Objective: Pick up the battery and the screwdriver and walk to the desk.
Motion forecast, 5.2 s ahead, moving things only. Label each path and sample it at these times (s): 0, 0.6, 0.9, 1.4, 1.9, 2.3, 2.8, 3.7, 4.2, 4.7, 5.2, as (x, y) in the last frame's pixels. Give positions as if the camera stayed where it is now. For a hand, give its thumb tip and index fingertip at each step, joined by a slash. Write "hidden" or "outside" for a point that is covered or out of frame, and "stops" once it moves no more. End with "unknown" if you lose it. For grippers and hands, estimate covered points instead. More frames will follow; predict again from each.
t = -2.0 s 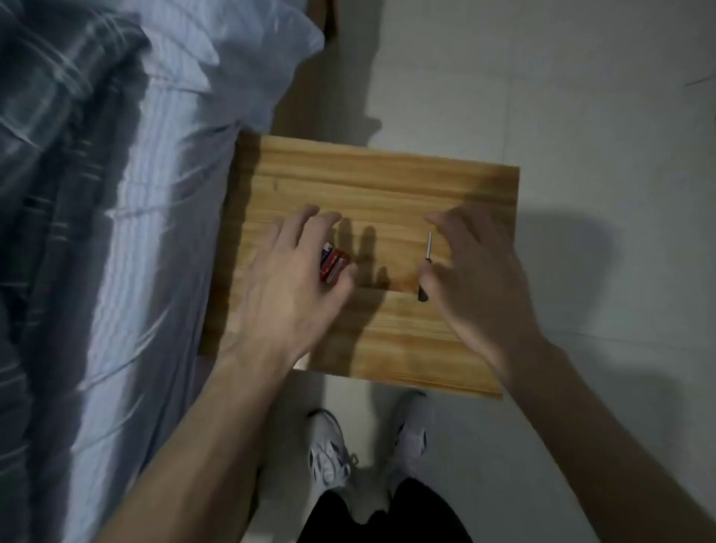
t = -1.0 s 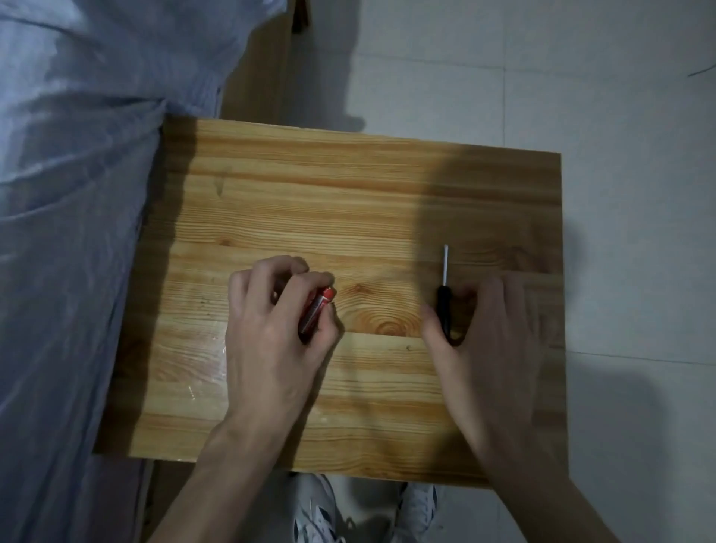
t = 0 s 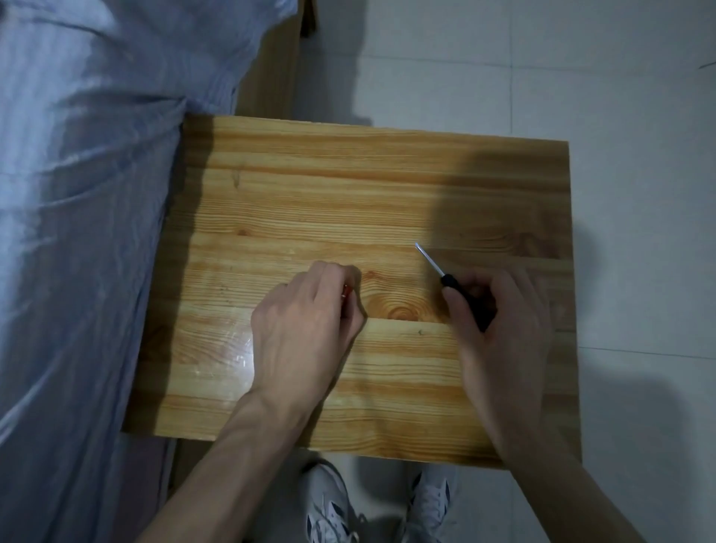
bunch of red and blue batteries: (346, 294) (340, 315) (304, 252) hidden hidden hidden hidden hidden hidden hidden hidden
small black-handled screwdriver: (452, 284) (466, 280) (519, 208) hidden hidden hidden hidden hidden hidden hidden hidden
left hand: (346, 292)/(342, 288) (350, 301)/(338, 300) (366, 228)/(335, 254) unknown
right hand: (447, 291)/(455, 287) (468, 287)/(470, 283) (525, 213)/(520, 210) unknown

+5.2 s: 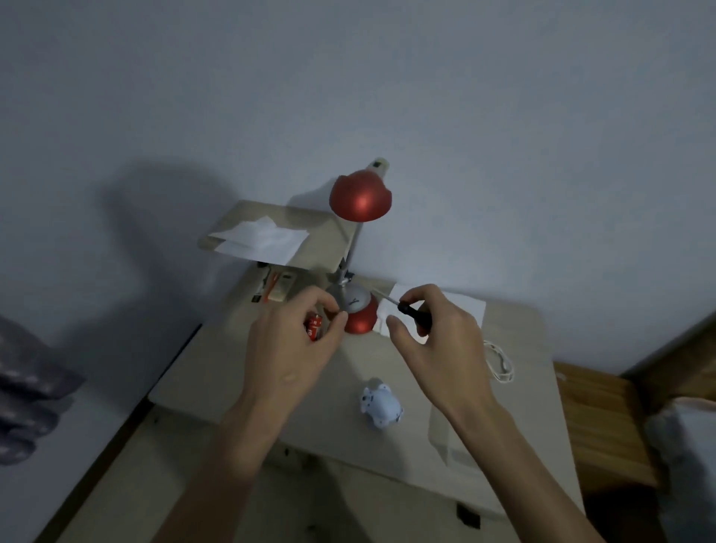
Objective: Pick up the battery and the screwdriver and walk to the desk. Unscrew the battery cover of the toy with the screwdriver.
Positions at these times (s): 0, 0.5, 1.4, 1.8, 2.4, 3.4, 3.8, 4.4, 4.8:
bunch of red and blue batteries: (314, 326) (336, 299) (355, 349) (359, 359) (356, 358) (356, 358) (356, 349) stops
small black-handled screwdriver: (405, 308) (390, 298) (391, 344) (392, 350) (389, 353) (394, 354) (401, 348) (407, 356) (413, 337)
white animal-shaped toy: (381, 405) (381, 405) (381, 405) (381, 405) (381, 405) (381, 405) (381, 405) (383, 409) (386, 370)
white battery cover: hidden (386, 407) (386, 407) (386, 407) (386, 407) (386, 407) (386, 407) (388, 409) (392, 370)
left hand: (345, 315)/(338, 314) (352, 308)/(349, 311) (363, 357)/(362, 358) (363, 366)/(361, 365) (364, 367)/(367, 356) (365, 367)/(366, 354) (368, 383)/(366, 366) (385, 425)/(381, 393) (389, 383)/(384, 354)
right hand: (392, 318)/(402, 306) (383, 302)/(388, 299) (385, 348)/(389, 344) (386, 354)/(389, 350) (385, 357)/(387, 352) (389, 359)/(391, 354) (397, 353)/(399, 348) (402, 361)/(405, 355) (408, 342)/(410, 336)

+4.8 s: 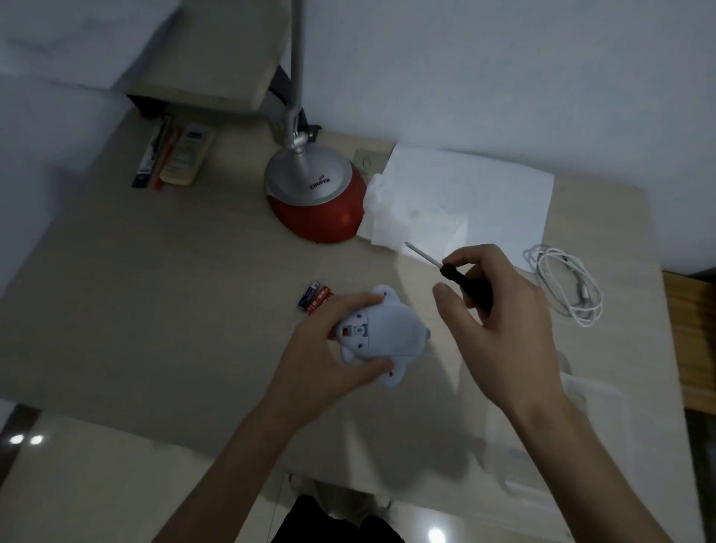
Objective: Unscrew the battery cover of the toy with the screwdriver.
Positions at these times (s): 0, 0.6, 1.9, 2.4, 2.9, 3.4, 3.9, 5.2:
white animal-shaped toy: (383, 334) outside hidden hidden hidden hidden hidden hidden
white battery cover: (395, 333) outside hidden hidden hidden hidden hidden hidden
left hand: (390, 362)/(377, 297) (444, 122)/outside unknown

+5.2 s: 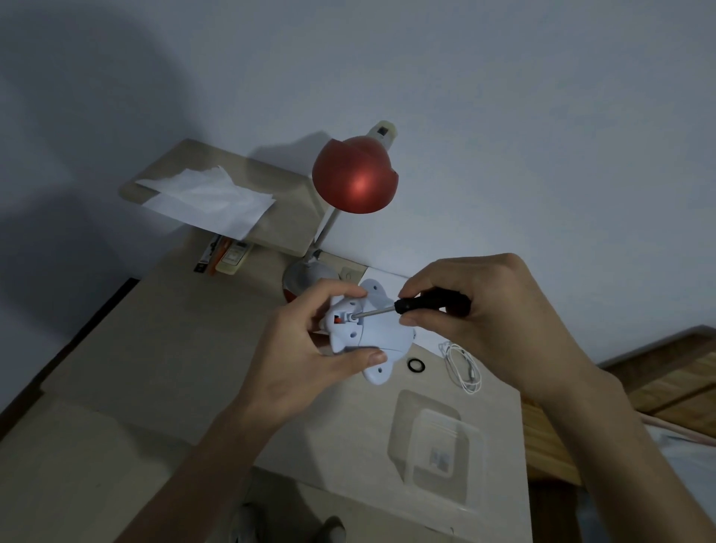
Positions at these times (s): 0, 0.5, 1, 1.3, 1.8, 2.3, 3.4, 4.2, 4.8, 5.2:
small black-handled screwdriver: (407, 305) (419, 313) (383, 360) (371, 375) (364, 387) (360, 391) (361, 385) stops
white animal-shaped toy: (370, 330) (355, 337) (340, 365) (340, 374) (331, 386) (331, 388) (339, 384) (341, 385) stops
white battery cover: (386, 329) (367, 335) (348, 364) (347, 374) (337, 386) (336, 388) (347, 383) stops
left hand: (378, 357)/(361, 296) (364, 369)/(344, 311) (341, 383)/(331, 343) (340, 390)/(334, 353) (332, 401)/(327, 369) (331, 402)/(326, 371) (335, 400)/(333, 370) (340, 398)/(338, 369) (341, 401)/(340, 374) (340, 403)/(339, 377)
right hand: (400, 314)/(403, 300) (413, 322)/(417, 311) (376, 365)/(380, 360) (364, 377)/(367, 374) (361, 391)/(363, 385) (359, 394)/(362, 388) (344, 391)/(347, 370) (339, 386)/(348, 372) stops

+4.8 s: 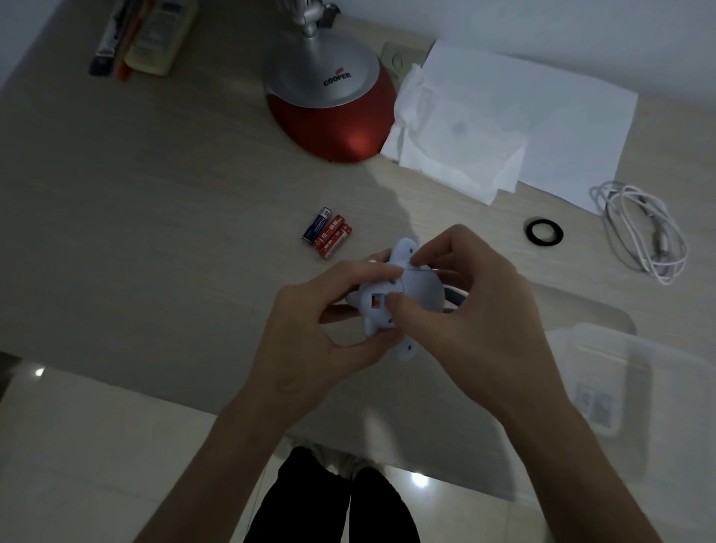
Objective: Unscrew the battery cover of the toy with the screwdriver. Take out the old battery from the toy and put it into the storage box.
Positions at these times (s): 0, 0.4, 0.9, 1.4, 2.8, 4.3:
white animal-shaped toy: (399, 298) (398, 303) (391, 286) (386, 299) (350, 327) (381, 311)
white battery cover: (422, 291) (420, 293) (419, 285) (413, 298) (437, 366) (437, 366)
orange AA battery: hidden hidden hidden hidden (355, 304) (369, 287)
left hand: (398, 326)/(393, 265) (397, 330)/(390, 271) (388, 314)/(381, 259) (378, 326)/(376, 263) (321, 351)/(326, 282) (398, 282)/(382, 257)
right hand: (387, 295)/(411, 267) (387, 306)/(408, 266) (400, 308)/(410, 260) (397, 332)/(423, 265) (379, 399)/(404, 293) (371, 362)/(394, 264)

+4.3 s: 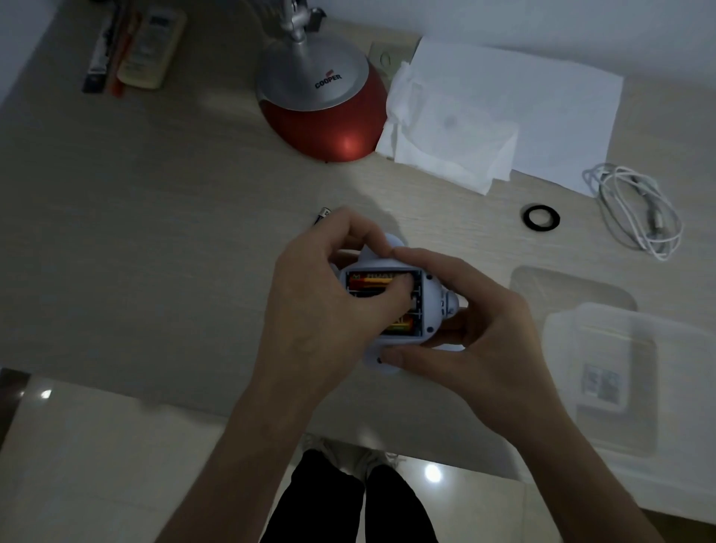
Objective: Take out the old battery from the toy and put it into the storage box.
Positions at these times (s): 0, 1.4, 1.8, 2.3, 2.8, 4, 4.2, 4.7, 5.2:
white animal-shaped toy: (389, 302) (383, 308) (375, 304) (400, 299) (479, 284) outside outside outside outside
orange AA battery: (376, 280) (371, 287) (362, 282) (392, 277) (461, 257) outside (705, 398) (599, 400) (595, 405)
left hand: (403, 274)/(387, 250) (389, 280)/(373, 261) (371, 278)/(385, 255) (405, 291)/(415, 251) (474, 253)/(483, 230) outside (710, 412)/outside (604, 413)/(618, 407) (606, 413)/(618, 403)
right hand: (382, 353)/(399, 255) (374, 362)/(391, 266) (366, 352)/(384, 254) (400, 354)/(414, 253) (460, 339)/(505, 235) outside outside outside outside

